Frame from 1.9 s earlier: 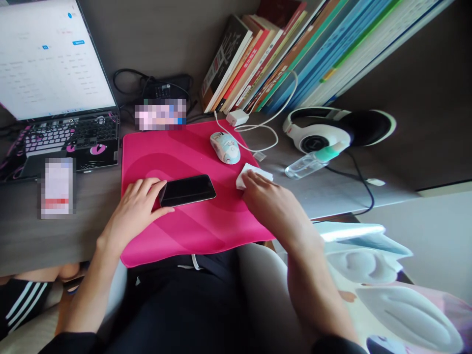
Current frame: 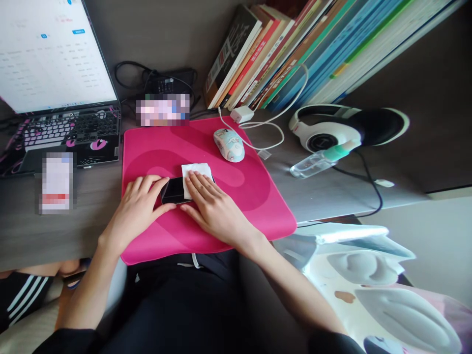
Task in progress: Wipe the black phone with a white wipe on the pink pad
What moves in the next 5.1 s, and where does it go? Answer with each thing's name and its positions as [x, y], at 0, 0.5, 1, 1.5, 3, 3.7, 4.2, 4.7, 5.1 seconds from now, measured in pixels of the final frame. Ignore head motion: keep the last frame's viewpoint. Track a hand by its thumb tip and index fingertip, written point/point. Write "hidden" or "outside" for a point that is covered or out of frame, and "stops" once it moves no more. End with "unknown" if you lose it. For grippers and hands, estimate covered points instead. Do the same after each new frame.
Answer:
white wipe: [197, 181] [190, 184] [197, 188] [200, 185] [205, 193] [214, 194] [211, 188] [202, 178] [196, 185]
right hand: [182, 207]/[185, 180] [173, 216]/[176, 187] [177, 216]/[184, 186] [184, 207]/[191, 183] [199, 209]/[192, 197] [200, 209]/[199, 190] [193, 208]/[198, 184] [190, 205]/[192, 179] [183, 215]/[186, 185]

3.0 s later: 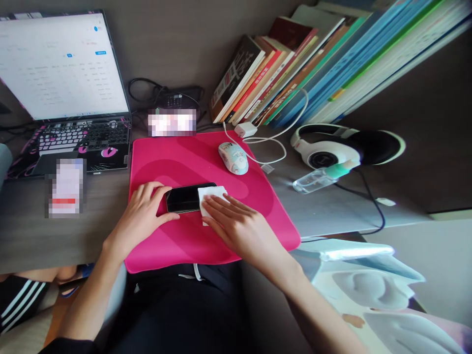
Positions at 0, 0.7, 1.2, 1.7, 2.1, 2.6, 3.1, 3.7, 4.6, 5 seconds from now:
white wipe: [212, 204] [221, 205] [217, 198] [208, 189] [202, 195] [192, 193] [172, 196] [196, 205] [186, 190] [194, 203]
left hand: [177, 215]/[173, 188] [177, 214]/[174, 187] [178, 213]/[176, 187] [177, 213]/[175, 187] [178, 213]/[175, 187] [175, 214]/[173, 189] [166, 212]/[168, 182] [177, 216]/[176, 188] [175, 211]/[171, 179] [175, 213]/[175, 186]
right hand: [206, 219]/[198, 206] [206, 219]/[205, 200] [200, 217]/[204, 194] [196, 214]/[199, 189] [190, 224]/[193, 195] [178, 222]/[181, 193] [154, 228]/[159, 201] [192, 230]/[187, 214] [169, 223]/[174, 190] [184, 232]/[182, 205]

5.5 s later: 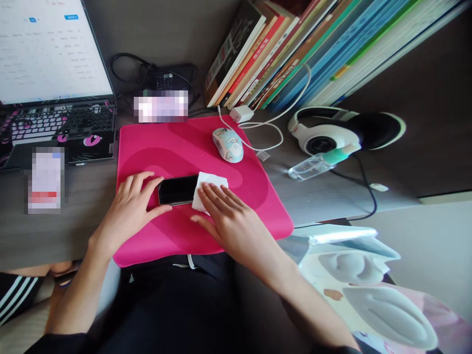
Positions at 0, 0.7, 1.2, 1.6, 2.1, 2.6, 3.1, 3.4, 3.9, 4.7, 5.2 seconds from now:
white wipe: [209, 192] [213, 198] [207, 178] [210, 188] [207, 175] [210, 195] [202, 178] [204, 194] [196, 181] [191, 182] [192, 185]
right hand: [193, 216]/[196, 189] [189, 225]/[201, 194] [185, 211]/[197, 178] [190, 211]/[200, 185] [188, 204]/[193, 174] [189, 221]/[196, 192] [185, 207]/[190, 178] [184, 226]/[191, 193] [182, 205]/[183, 180] [178, 209]/[179, 182] [177, 208]/[180, 186]

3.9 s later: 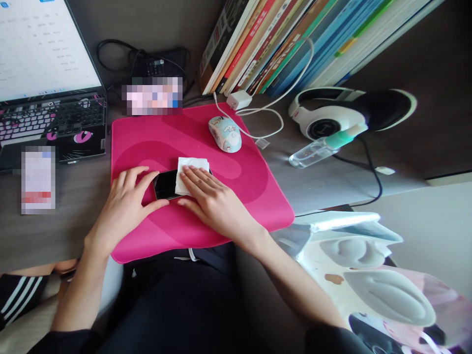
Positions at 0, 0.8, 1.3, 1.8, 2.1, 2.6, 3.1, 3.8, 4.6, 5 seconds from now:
white wipe: [192, 175] [184, 177] [186, 179] [189, 195] [181, 186] [174, 177] [176, 188] [158, 182] [167, 192] [210, 177]
left hand: [166, 200]/[161, 172] [166, 201]/[160, 173] [165, 201]/[159, 173] [165, 201]/[160, 173] [161, 200]/[162, 173] [160, 201]/[159, 173] [158, 200]/[158, 173] [150, 200]/[152, 164] [159, 201]/[158, 172] [166, 202]/[159, 173]
right hand: [179, 201]/[179, 174] [174, 204]/[175, 176] [173, 204]/[175, 180] [172, 218]/[176, 197] [171, 210]/[167, 188] [159, 205]/[161, 178] [162, 217]/[164, 192] [146, 212]/[146, 186] [178, 210]/[163, 206] [217, 191]/[203, 188]

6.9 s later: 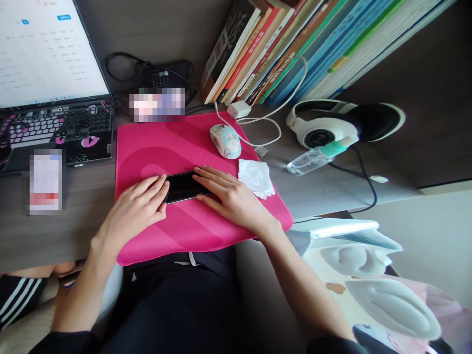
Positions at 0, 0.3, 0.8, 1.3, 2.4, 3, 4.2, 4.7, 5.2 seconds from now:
left hand: [160, 201]/[170, 185] [160, 201]/[172, 187] [160, 202]/[171, 189] [159, 202]/[171, 189] [165, 202]/[169, 186] [164, 202]/[158, 181] stops
right hand: [199, 196]/[188, 177] [199, 196]/[189, 178] [199, 196]/[190, 178] [200, 195]/[191, 175] [199, 196]/[201, 160] [198, 196]/[200, 164] [199, 196]/[198, 168] stops

